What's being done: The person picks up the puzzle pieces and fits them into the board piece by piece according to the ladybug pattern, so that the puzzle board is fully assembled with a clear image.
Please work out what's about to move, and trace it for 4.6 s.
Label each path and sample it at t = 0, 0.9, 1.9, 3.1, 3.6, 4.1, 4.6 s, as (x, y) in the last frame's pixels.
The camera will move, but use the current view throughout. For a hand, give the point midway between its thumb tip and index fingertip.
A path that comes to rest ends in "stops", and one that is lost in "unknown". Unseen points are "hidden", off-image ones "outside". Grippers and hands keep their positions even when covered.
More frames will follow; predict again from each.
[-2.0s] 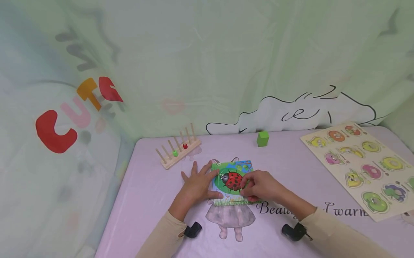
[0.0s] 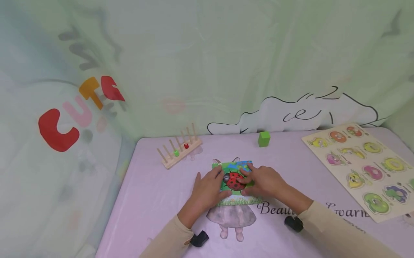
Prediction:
left hand: (236, 181) (239, 182) (241, 197) stops
right hand: (249, 186) (249, 186) (250, 186) (249, 186) (250, 186) (267, 180) (309, 199)

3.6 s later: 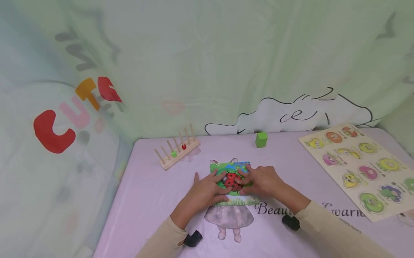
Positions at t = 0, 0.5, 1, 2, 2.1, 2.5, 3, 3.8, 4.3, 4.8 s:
green and white jigsaw corner piece: hidden hidden (320, 225) (316, 217) (316, 217) (315, 215) (310, 211) (276, 194) (252, 189) (248, 195)
right hand: (247, 186) (264, 181) (306, 199) (322, 209) (322, 209) (323, 208) (322, 207) (279, 188) (260, 184) (256, 187)

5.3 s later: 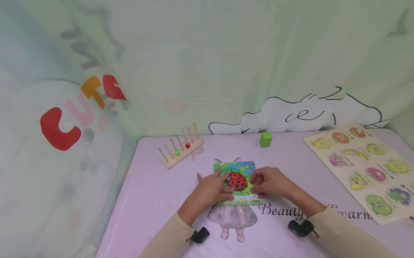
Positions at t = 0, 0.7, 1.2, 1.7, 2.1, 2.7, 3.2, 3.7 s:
left hand: (243, 194) (243, 194) (250, 194) (252, 195) (238, 190) (238, 191) (242, 192) (242, 192)

